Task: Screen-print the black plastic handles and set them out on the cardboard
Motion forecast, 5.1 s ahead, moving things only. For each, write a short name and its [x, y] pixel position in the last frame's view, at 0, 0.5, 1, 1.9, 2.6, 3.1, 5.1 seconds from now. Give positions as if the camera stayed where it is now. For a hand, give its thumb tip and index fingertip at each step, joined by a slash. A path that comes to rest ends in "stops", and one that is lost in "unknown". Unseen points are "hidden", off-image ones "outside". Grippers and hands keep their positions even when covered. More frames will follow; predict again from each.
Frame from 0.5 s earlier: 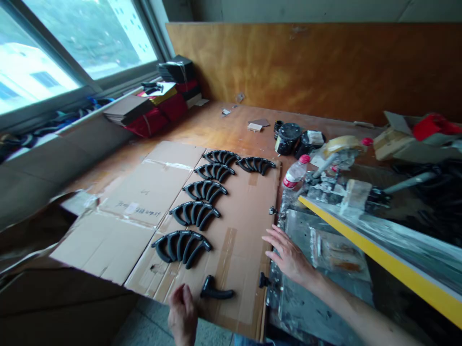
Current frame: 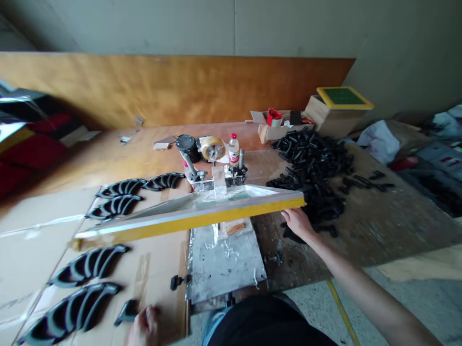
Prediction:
screen-printing frame with yellow edge: [206, 207] [206, 207] [206, 207] [219, 239] [226, 249] [228, 248] [229, 191]
small ink-covered squeegee: [219, 179] [219, 179] [219, 179] [219, 179] [229, 205] [224, 223] [220, 179]
black plastic handle: hidden [301, 200] [227, 226] hidden hidden hidden hidden
left hand: [154, 306]/[155, 312] [166, 290]/[165, 280] [167, 263]/[164, 253] [150, 246]/[169, 231] [190, 255]/[190, 245] [189, 256]/[190, 246] unknown
right hand: [285, 212]/[279, 208] [306, 200]/[301, 195] [235, 227]/[228, 225] [246, 210]/[243, 199] [228, 208]/[226, 207] [227, 225]/[224, 228] [280, 219]/[275, 217]

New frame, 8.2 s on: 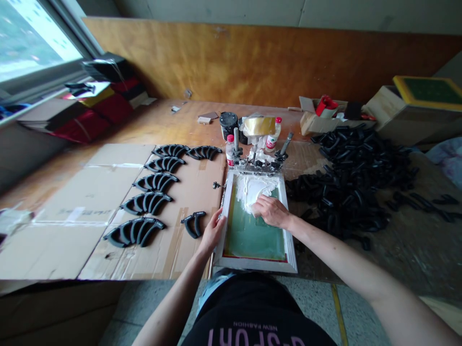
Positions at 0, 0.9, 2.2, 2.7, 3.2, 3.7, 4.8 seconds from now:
screen-printing frame with yellow edge: [256, 221] [264, 208] [272, 174] [272, 189] [257, 221] [256, 221] [278, 177]
small ink-covered squeegee: [257, 207] [266, 162] [266, 162] [266, 162] [263, 183] [257, 201] [267, 159]
black plastic handle: hidden hidden hidden [257, 207] hidden hidden [252, 199]
left hand: [226, 217]/[224, 210] [207, 191]/[221, 193] [189, 220]/[189, 232] [203, 177]/[222, 179] [226, 220]/[223, 211] [227, 220]/[223, 211] [236, 205]/[242, 207]
right hand: [260, 208]/[257, 211] [293, 167]/[292, 162] [288, 211]/[283, 205] [268, 205]/[264, 198] [261, 184]/[259, 180] [262, 202]/[258, 203] [253, 207]/[253, 206]

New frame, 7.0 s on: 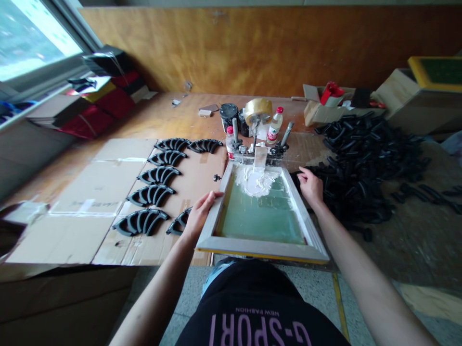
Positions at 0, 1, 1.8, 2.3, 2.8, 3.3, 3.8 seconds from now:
screen-printing frame with yellow edge: [260, 209] [255, 211] [276, 167] [296, 147] stops
small ink-covered squeegee: [260, 159] [257, 198] [262, 147] stops
black plastic handle: [201, 213] [201, 213] [201, 213] [201, 213] [201, 210] [197, 208] [193, 208]
black plastic handle: [192, 216] [192, 216] [192, 216] [192, 216] [192, 216] [187, 215] [182, 212]
black plastic handle: [181, 220] [181, 220] [181, 220] [181, 220] [181, 220] [174, 222] [168, 219]
black plastic handle: [174, 228] [174, 228] [174, 228] [174, 228] [174, 228] [166, 230] [162, 229]
black plastic handle: hidden hidden [257, 193] [169, 233] [168, 242] [168, 238] [167, 238]
left hand: [216, 193]/[223, 193] [226, 208]/[223, 201] [211, 163]/[221, 164] [182, 229]/[192, 237] [172, 239]/[177, 249] [174, 234]/[182, 245] [173, 233]/[181, 243]
right hand: [295, 174]/[297, 160] [260, 197]/[254, 198] [269, 195]/[265, 190] [202, 229]/[200, 222] [195, 221]/[197, 217] [195, 221]/[195, 215] [181, 237]/[180, 227]

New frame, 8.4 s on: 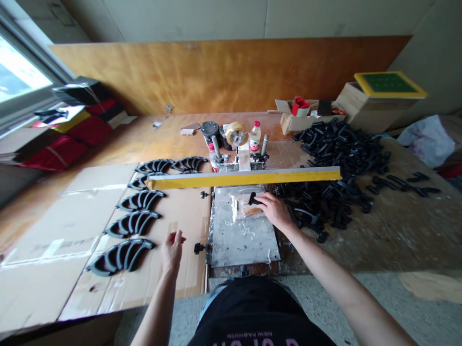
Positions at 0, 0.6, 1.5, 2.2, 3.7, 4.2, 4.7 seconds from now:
screen-printing frame with yellow edge: [244, 178] [251, 179] [247, 225] [247, 226] [244, 180] [253, 176] [258, 179]
small ink-covered squeegee: [244, 160] [244, 160] [243, 191] [240, 184] [241, 165] stops
black plastic handle: [256, 200] [242, 204] hidden hidden hidden hidden hidden
black plastic handle: hidden hidden hidden hidden [289, 198] [244, 206] [240, 208]
left hand: [180, 231]/[183, 236] [184, 178]/[198, 178] [214, 225]/[213, 218] [210, 223]/[209, 216] unknown
right hand: [259, 205]/[254, 200] [239, 214]/[237, 202] [246, 193]/[244, 194] [241, 194]/[237, 186] [286, 205]/[283, 193] [252, 211]/[245, 206] [237, 217]/[233, 204]

